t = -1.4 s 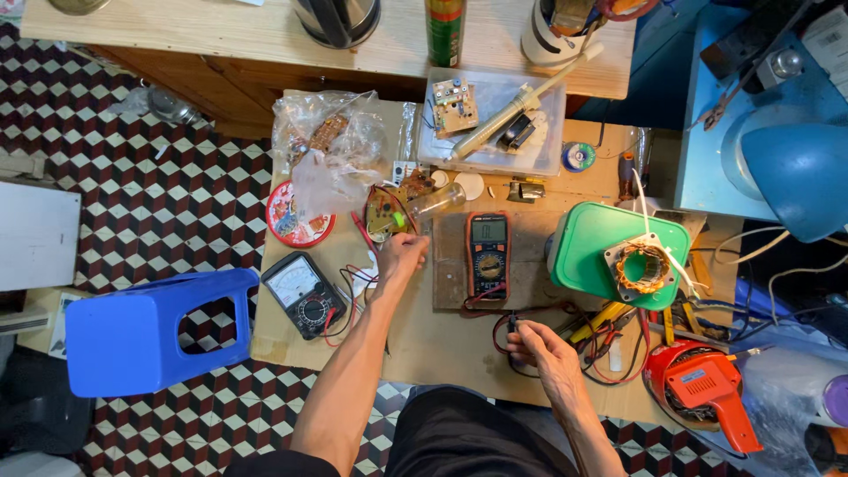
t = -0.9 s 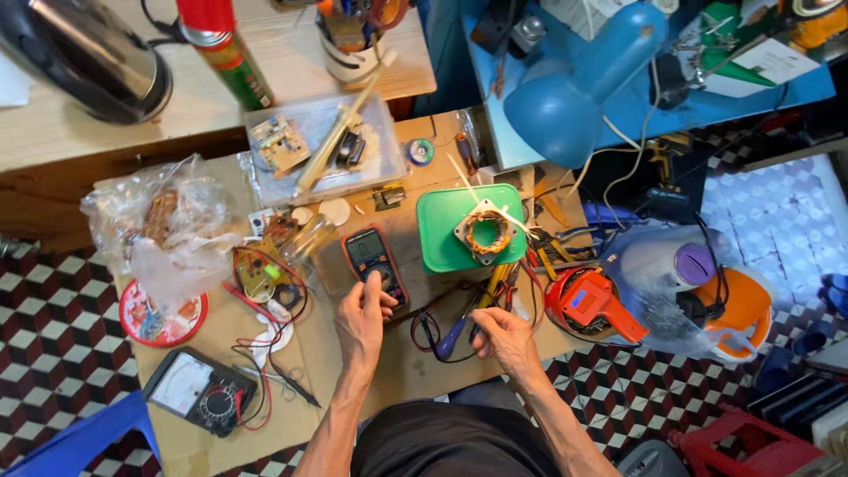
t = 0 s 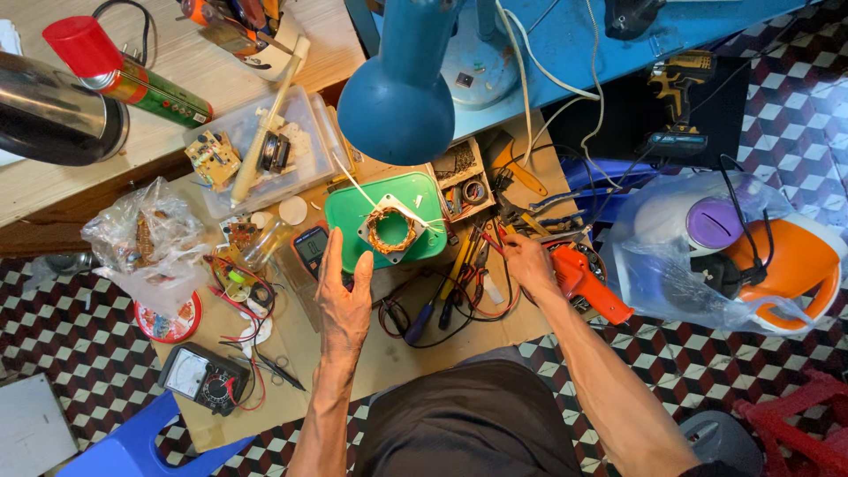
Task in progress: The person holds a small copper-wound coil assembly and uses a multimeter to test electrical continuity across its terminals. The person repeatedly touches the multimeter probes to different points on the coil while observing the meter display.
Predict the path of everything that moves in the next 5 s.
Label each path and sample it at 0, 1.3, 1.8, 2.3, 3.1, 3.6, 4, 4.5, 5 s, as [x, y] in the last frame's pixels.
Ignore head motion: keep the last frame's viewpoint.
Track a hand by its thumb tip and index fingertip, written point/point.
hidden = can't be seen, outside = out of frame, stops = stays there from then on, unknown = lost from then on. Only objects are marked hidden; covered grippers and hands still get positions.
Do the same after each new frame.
copper-wound stator coil: [391, 229] [391, 229] [391, 229] [398, 220] [388, 211] [389, 218] [396, 226] stops
red multimeter probe: [501, 235] [407, 332] [458, 251] [447, 221] [397, 225] [393, 226] [414, 238] stops
left hand: [367, 255]/[336, 231] [387, 282]/[402, 292] [401, 274]/[336, 226] [401, 246]/[362, 199] [392, 227]/[358, 186] [393, 241]/[358, 196] [400, 251]/[362, 204] stops
right hand: [505, 248]/[506, 241] [383, 360]/[387, 319] [436, 239]/[441, 214] [416, 203]/[416, 187] [380, 214]/[387, 199] [375, 219]/[382, 206] [407, 228]/[403, 221] [410, 230]/[405, 223] [413, 232]/[408, 224]

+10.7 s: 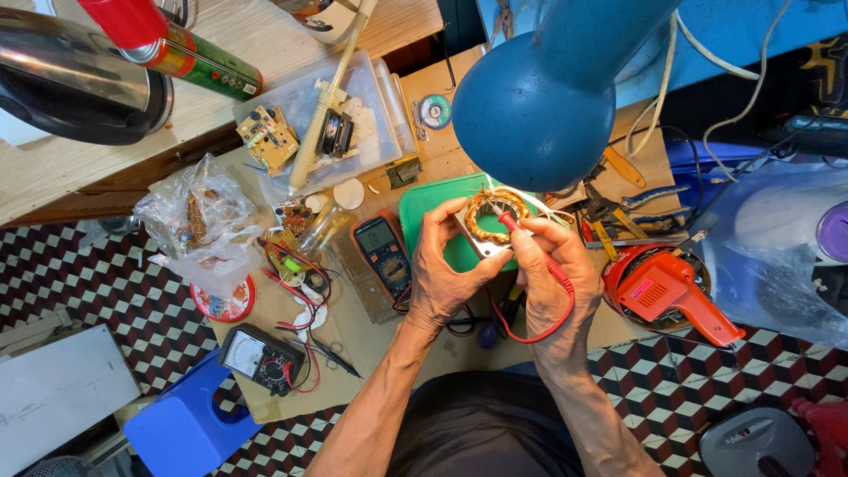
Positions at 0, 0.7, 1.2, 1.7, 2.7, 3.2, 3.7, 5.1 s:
red multimeter probe: [535, 249] [523, 241] [519, 240] [519, 239] [522, 247] [523, 249] [527, 251] [530, 256]
right hand: [521, 242]/[523, 227] [510, 229]/[509, 223] [505, 229]/[508, 220] [503, 231]/[506, 221] [506, 240]/[507, 223] [508, 239]/[509, 227] [514, 241]/[509, 232] [519, 247]/[515, 234]

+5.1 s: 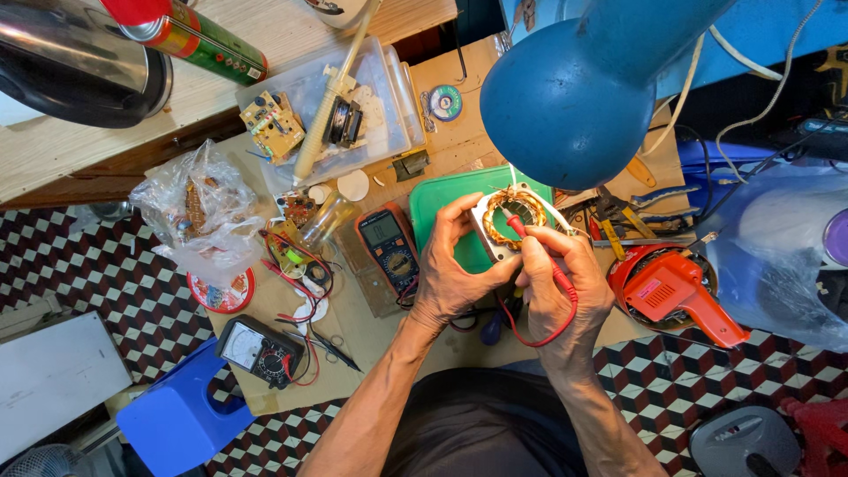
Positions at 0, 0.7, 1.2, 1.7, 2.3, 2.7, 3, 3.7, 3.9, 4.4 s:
left hand: [522, 259]/[479, 195] [520, 259]/[479, 193] [517, 259]/[479, 194] [505, 259]/[473, 194] [502, 257]/[473, 207] [501, 259]/[473, 209] [501, 260]/[473, 208] [502, 259]/[473, 199] [500, 259]/[469, 188] [513, 257]/[473, 189]
right hand: [532, 246]/[528, 233] [533, 246]/[528, 234] [541, 243]/[533, 231] [529, 255]/[539, 238] [516, 251]/[523, 236] [516, 253]/[519, 238] [514, 252]/[520, 237] [510, 248]/[514, 231] [509, 246]/[514, 231] [526, 239]/[532, 222]

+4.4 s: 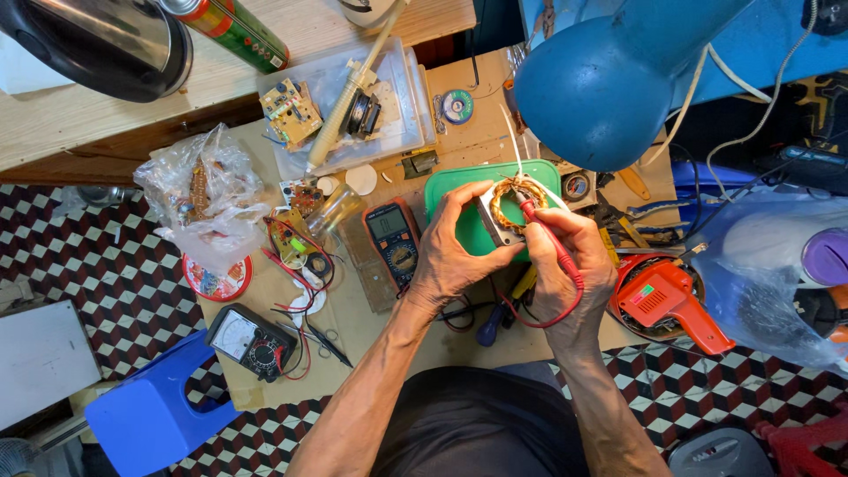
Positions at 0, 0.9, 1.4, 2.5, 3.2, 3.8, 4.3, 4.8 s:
red multimeter probe: [554, 242] [542, 221] [529, 213] [530, 217] [549, 220] [549, 227] [561, 235] [554, 229]
left hand: [520, 249]/[487, 183] [517, 235]/[486, 182] [511, 232]/[485, 177] [511, 238]/[486, 179] [513, 234]/[471, 173] [516, 241]/[473, 176] stops
right hand: [537, 229]/[542, 214] [523, 207]/[526, 192] [510, 202]/[513, 184] [510, 207]/[510, 190] [529, 207]/[531, 192] [530, 214]/[533, 199] [545, 222]/[546, 209] [536, 216]/[539, 199]

